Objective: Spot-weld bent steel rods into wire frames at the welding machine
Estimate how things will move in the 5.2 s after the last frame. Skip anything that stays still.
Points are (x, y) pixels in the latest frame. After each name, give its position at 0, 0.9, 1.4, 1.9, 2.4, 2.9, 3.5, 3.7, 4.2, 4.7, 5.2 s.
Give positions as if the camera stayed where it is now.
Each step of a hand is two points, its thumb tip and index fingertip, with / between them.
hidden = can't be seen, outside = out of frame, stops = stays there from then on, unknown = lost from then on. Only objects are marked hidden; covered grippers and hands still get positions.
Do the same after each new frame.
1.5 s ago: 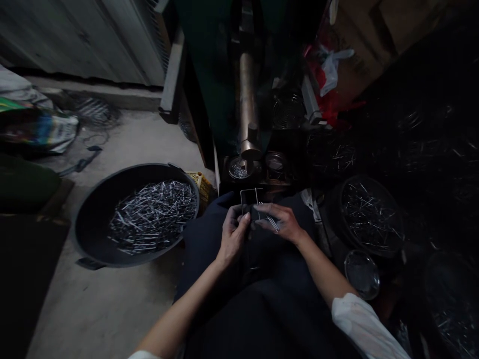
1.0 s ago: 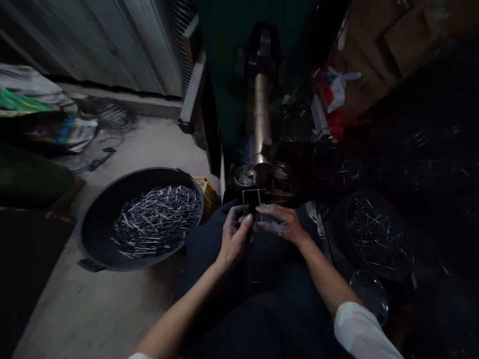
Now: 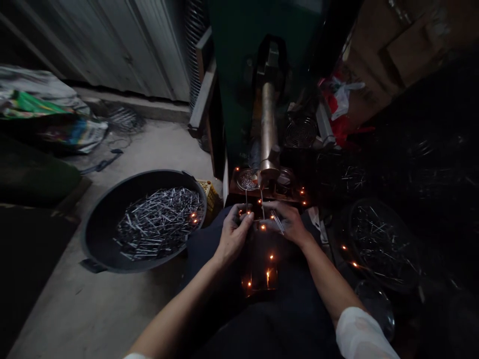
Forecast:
bent steel wire frame: (254, 202) (247, 180) hidden hidden hidden hidden hidden hidden hidden hidden hidden
bent steel wire frame: hidden hidden hidden (267, 275) (253, 220) (255, 214) (256, 204) (255, 204) (255, 202) (252, 188) (251, 177)
handful of short straight rods: (278, 223) (284, 200) (298, 213) (294, 213) (274, 244) (277, 239) (278, 230) (277, 229) (277, 226) (280, 205) (281, 194)
right hand: (263, 222)/(262, 208) (274, 200)/(275, 195) (287, 216)/(292, 212) (289, 215)/(294, 215) (263, 245)/(258, 231) (264, 239)/(258, 227) (266, 230)/(260, 217) (265, 230)/(259, 217) (265, 226)/(258, 214) (266, 203)/(268, 202) (268, 189)/(266, 191)

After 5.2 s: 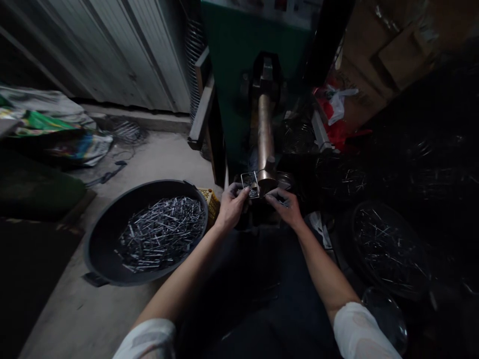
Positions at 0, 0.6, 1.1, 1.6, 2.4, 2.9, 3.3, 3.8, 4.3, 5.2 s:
bent steel wire frame: hidden (269, 292) (275, 275) (248, 225) (259, 217) (256, 213) (255, 213) (255, 212) (252, 188) hidden
handful of short straight rods: (281, 200) (304, 218) (299, 221) (278, 234) (273, 237) (272, 232) (272, 231) (271, 228) (279, 201) (299, 227)
left hand: (251, 185)/(247, 190) (193, 219)/(198, 224) (263, 284)/(265, 285) (246, 230)/(244, 233) (257, 227)/(255, 217) (255, 223)/(254, 214) (253, 221)/(253, 212) (256, 220)/(255, 213) (254, 193)/(251, 188) unknown
right hand: (267, 196)/(266, 198) (293, 222)/(293, 217) (289, 224)/(291, 216) (271, 252)/(268, 231) (265, 240)/(259, 223) (264, 237)/(258, 219) (263, 236)/(258, 219) (262, 234)/(257, 217) (267, 201)/(268, 201) (292, 229)/(289, 226)

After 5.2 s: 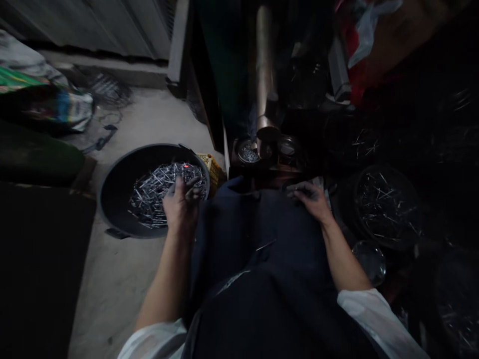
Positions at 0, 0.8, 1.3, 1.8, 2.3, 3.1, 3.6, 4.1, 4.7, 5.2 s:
bent steel wire frame: (265, 246) (253, 198) (260, 194) (260, 187) (260, 181) (257, 176) (255, 173) (252, 159) (248, 144) (199, 180)
right hand: (293, 193)/(290, 190) (292, 198)/(290, 194) (268, 216)/(263, 199) (268, 211)/(264, 195) (268, 205)/(263, 189) (266, 199)/(262, 185) (265, 197)/(260, 182) (267, 177)/(269, 171) (269, 156)/(270, 161) (308, 198)/(307, 197)

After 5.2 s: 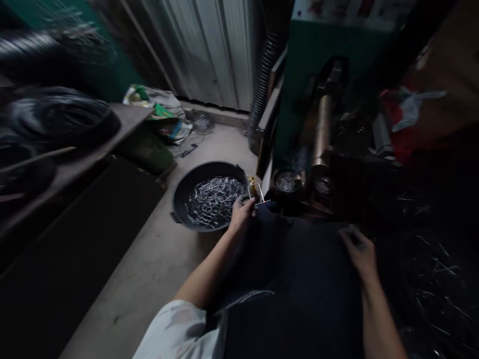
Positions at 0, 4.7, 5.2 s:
right hand: (339, 231)/(338, 231) outside outside

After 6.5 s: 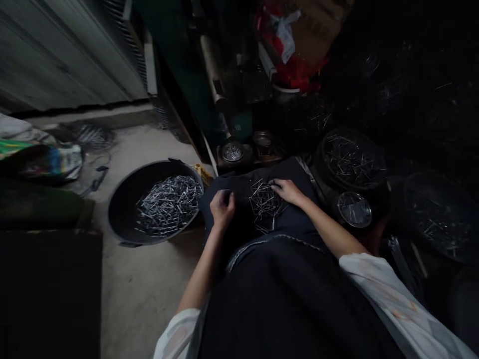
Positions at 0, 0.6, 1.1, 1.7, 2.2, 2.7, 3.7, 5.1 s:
bent steel wire frame: hidden hidden hidden (242, 187) (244, 157) (234, 159) (232, 157) (225, 146)
handful of short straight rods: hidden hidden hidden (357, 213) (301, 153) (257, 170) (255, 168) (248, 156)
left hand: (232, 194)/(233, 195) (249, 222)/(251, 220) (234, 208)/(239, 198) (246, 195)/(237, 195) (250, 163)/(245, 164) (236, 165)/(234, 165) (234, 163)/(231, 162) (225, 150)/(224, 150)
right hand: (272, 189)/(268, 186) (298, 191)/(294, 185) unknown

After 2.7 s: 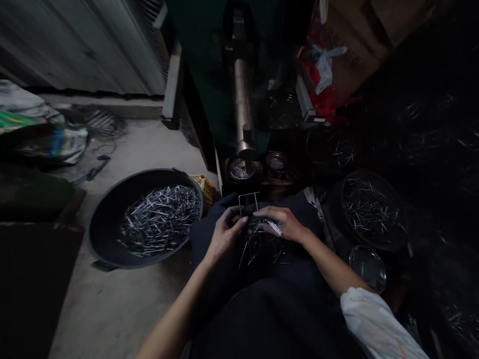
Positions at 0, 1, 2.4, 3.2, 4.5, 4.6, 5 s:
bent steel wire frame: (249, 205) (247, 204) (241, 190) (238, 168) hidden hidden hidden
handful of short straight rods: (273, 226) (271, 224) (266, 209) (267, 183) (292, 199) (290, 200) (287, 199)
left hand: (250, 217)/(246, 209) (248, 216)/(243, 207) (240, 200)/(238, 192) (239, 176)/(235, 172) (260, 232)/(259, 231) (262, 227)/(266, 226) (250, 238)/(255, 235)
right hand: (260, 227)/(253, 215) (256, 226)/(251, 213) (251, 211)/(246, 198) (253, 184)/(256, 181) (282, 201)/(278, 196) (282, 202)/(278, 197) (278, 207)/(281, 199)

